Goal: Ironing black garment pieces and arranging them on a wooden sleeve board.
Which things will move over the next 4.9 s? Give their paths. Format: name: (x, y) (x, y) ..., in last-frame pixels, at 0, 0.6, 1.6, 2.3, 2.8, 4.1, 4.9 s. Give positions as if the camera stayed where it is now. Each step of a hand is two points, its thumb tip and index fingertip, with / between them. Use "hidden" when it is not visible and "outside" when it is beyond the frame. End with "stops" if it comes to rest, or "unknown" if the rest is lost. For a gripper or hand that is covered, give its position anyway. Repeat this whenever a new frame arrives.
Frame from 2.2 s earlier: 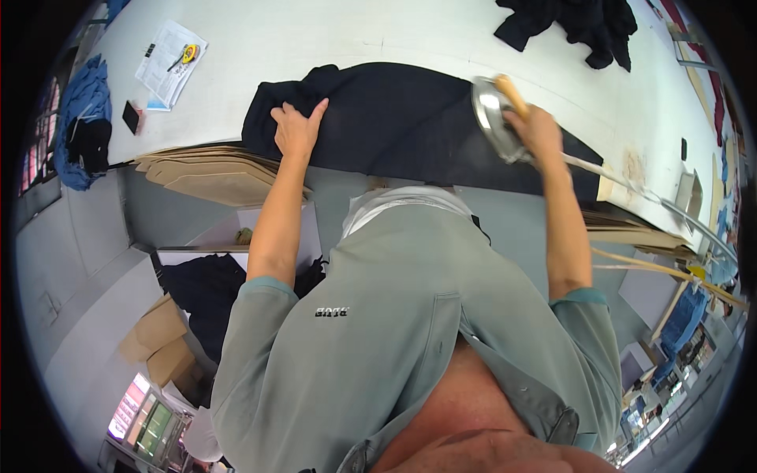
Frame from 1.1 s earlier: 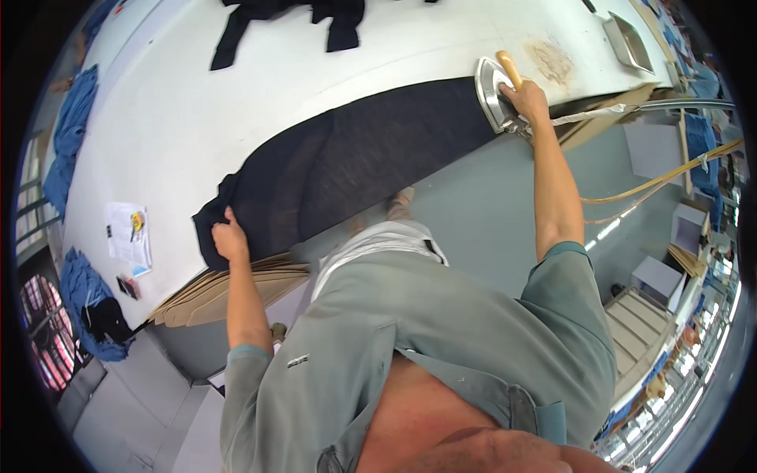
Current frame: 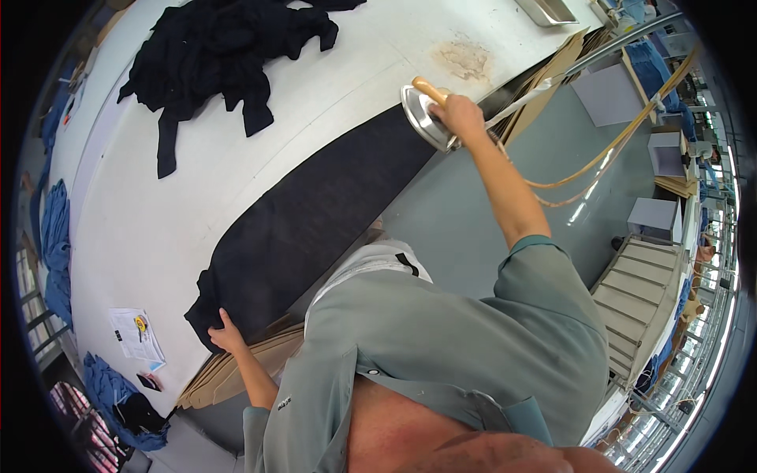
steam iron with wooden handle: (426, 115) (473, 62) stops
wooden sleeve board: hidden hidden (272, 228) (275, 271) (225, 339) (482, 178) (208, 215)
black long-sleeved top: (302, 225) (291, 239) (58, 177) (267, 150) (260, 174) (254, 150) (143, 297)
left hand: (223, 309)/(216, 326) (210, 331)/(209, 317) unknown
right hand: (432, 107)/(453, 115) (401, 103)/(403, 61) (126, 103)/(154, 100) (367, 142)/(350, 128) (290, 265)/(268, 242) (549, 238)/(543, 224) (254, 207)/(237, 215)

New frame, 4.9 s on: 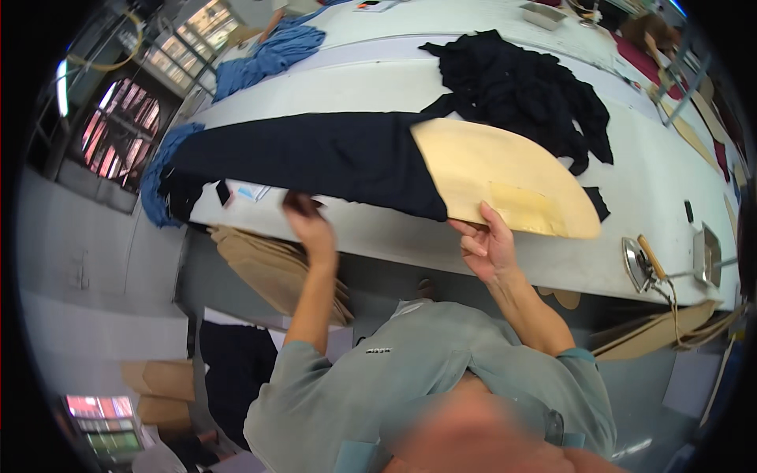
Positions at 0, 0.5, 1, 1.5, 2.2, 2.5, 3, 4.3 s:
wooden sleeve board: (485, 175) (443, 158) (467, 157) (466, 166) (486, 139) (517, 147) hidden (620, 194)
black long-sleeved top: (319, 160) (317, 104) (400, 72) (406, 79) (378, 119) (387, 131) (413, 117) (444, 205)
left hand: (305, 198)/(299, 186) (179, 16)/(201, 6) (331, 25)/(339, 36) (349, 53)/(362, 53) (314, 123)/(329, 110) (305, 124)/(318, 109) (371, 127)/(382, 119) (397, 261)/(383, 253)
right hand: (483, 205)/(467, 197) (404, 66)/(430, 45) (448, 50)/(457, 24) (455, 85)/(474, 71) (430, 180)/(425, 176) (575, 181)/(575, 184) (503, 203)/(506, 189) (418, 261)/(411, 269)

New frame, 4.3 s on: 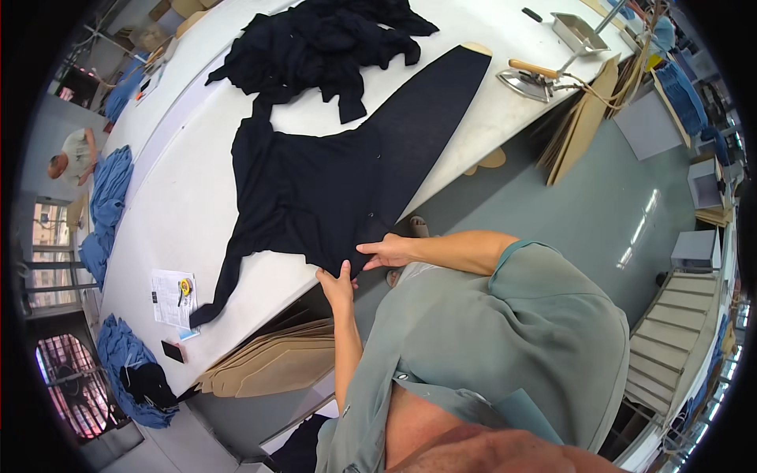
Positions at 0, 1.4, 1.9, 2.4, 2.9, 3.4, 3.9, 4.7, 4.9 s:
steam iron with wooden handle: (528, 80) (438, 103) (392, 236) (441, 95) (482, 64) (460, 161) (489, 151) (408, 112) (448, 123)
wooden sleeve board: (475, 48) (481, 55) (481, 55) (481, 55) (481, 55) (481, 55) (267, 262) (282, 272) (282, 272)
black long-sleeved top: (337, 183) (337, 189) (337, 189) (337, 189) (337, 189) (337, 189) (347, 206) (354, 228) (354, 228)
left hand: (343, 261)/(326, 266) (343, 277)/(330, 234) (330, 245)/(318, 231) (319, 237)/(302, 244) (301, 241)/(290, 249) (310, 221)/(299, 208) (285, 253)/(293, 240) (314, 300)/(302, 304) (311, 305)/(299, 307)
right hand: (358, 245)/(359, 257) (437, 99)/(447, 95) (406, 246)/(410, 230) (442, 99)/(451, 93) (482, 65)/(491, 65) (471, 169)/(481, 159) (491, 151)/(510, 151) (411, 106)/(424, 100) (452, 118)/(469, 117)

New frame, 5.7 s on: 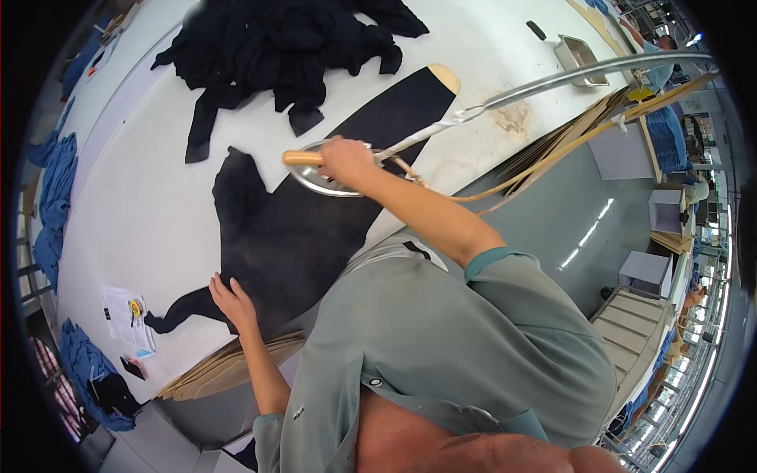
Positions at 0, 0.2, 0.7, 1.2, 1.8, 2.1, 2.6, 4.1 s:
steam iron with wooden handle: (319, 168) (400, 106) (466, 82) (522, 111) stops
wooden sleeve board: (445, 78) (445, 78) (430, 94) (245, 135) (257, 375) (295, 338) (280, 377) (406, 249)
black long-sleeved top: (296, 236) (296, 236) (297, 238) (212, 191) (267, 242) (301, 238) (284, 249) (281, 238)
left hand: (231, 284)/(218, 280) (226, 278)/(215, 276) (219, 294)/(213, 298) (131, 235)/(112, 242) (213, 325)/(226, 330) (266, 274)/(262, 273) (242, 327)/(239, 337) (278, 361)/(298, 345)
right hand: (325, 170)/(337, 159) (402, 107)/(419, 105) (470, 83)/(483, 81) (399, 100)/(374, 81) (358, 166)/(334, 165) (378, 220)/(354, 211) (387, 243)/(370, 208) (441, 200)/(456, 206)

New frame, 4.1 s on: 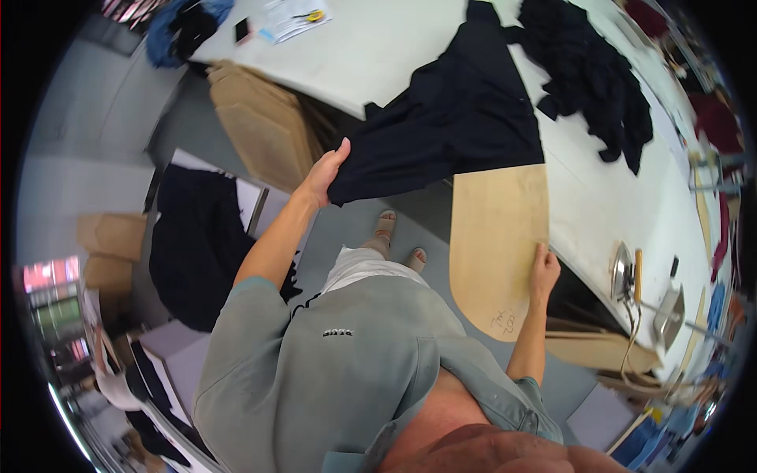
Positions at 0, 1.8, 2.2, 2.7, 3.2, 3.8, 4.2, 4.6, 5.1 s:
wooden sleeve board: (499, 231) (449, 165) (480, 122) stops
black long-sleeved top: (450, 124) (184, 174) stops
black long-sleeved top: hidden hidden (594, 109) (546, 96) (443, 123) (416, 6) (414, 79) (387, 133) (338, 85)
left hand: (351, 141)/(369, 161) (268, 171)/(268, 177) (291, 202)/(290, 208) (421, 50)/(443, 65) (372, 89)/(377, 90) outside (370, 148)/(369, 132) (328, 213)/(317, 210) (193, 136)/(188, 135)
right hand: (541, 246)/(539, 265) (534, 192)/(537, 219) (586, 119)/(600, 131) (448, 71)/(448, 55) (500, 101)/(508, 92) (588, 59)/(593, 68) (488, 108)/(491, 110) (394, 80)/(386, 73) outside

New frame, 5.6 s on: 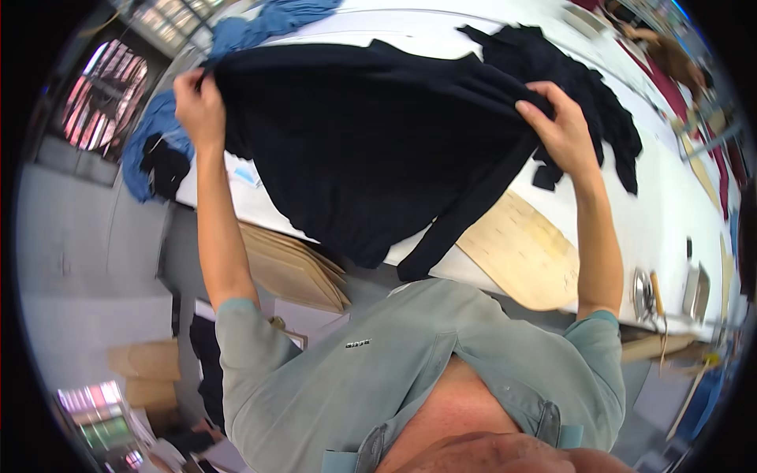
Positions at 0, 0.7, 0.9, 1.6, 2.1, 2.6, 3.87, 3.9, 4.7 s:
wooden sleeve board: (518, 246) (518, 246) (521, 261) (547, 277) (532, 264) (548, 230) (511, 224) (511, 221) (420, 224)
black long-sleeved top: (373, 142) (429, 190) (435, 186) (426, 190) (422, 174) (491, 99) (578, 123) (576, 131) (530, 167)
left hand: (213, 75)/(209, 73) (420, 212)/(415, 195) (479, 197)/(473, 184) (480, 152)/(475, 153) (516, 165)/(511, 162) (577, 167)/(577, 155) (476, 196)/(477, 197) (479, 199)/(482, 202) (405, 186)/(404, 185)
right hand: (520, 112)/(524, 107) (541, 228)/(556, 214) (545, 250)/(561, 232) (593, 376)/(594, 390) (591, 336)/(596, 348) (576, 184)/(573, 196) (616, 165)/(605, 165) (618, 167)/(607, 164) (599, 185)/(584, 177)

